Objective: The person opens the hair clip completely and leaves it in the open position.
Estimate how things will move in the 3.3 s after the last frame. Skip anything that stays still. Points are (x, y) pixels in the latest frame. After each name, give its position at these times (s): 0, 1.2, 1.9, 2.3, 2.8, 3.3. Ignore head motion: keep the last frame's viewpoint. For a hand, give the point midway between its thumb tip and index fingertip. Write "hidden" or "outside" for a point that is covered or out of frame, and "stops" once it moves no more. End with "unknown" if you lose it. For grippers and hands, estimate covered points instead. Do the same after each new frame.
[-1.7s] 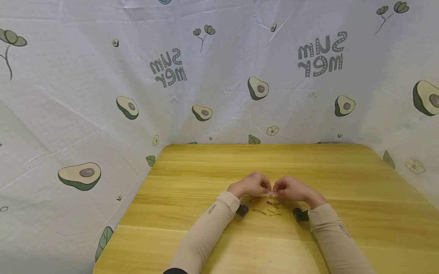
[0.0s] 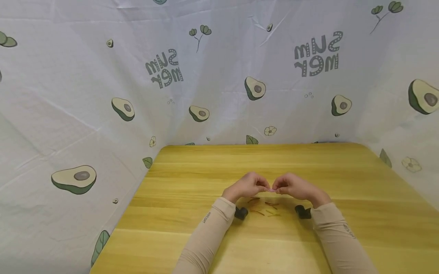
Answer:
left hand: (278, 191) (277, 193) (275, 196) stops

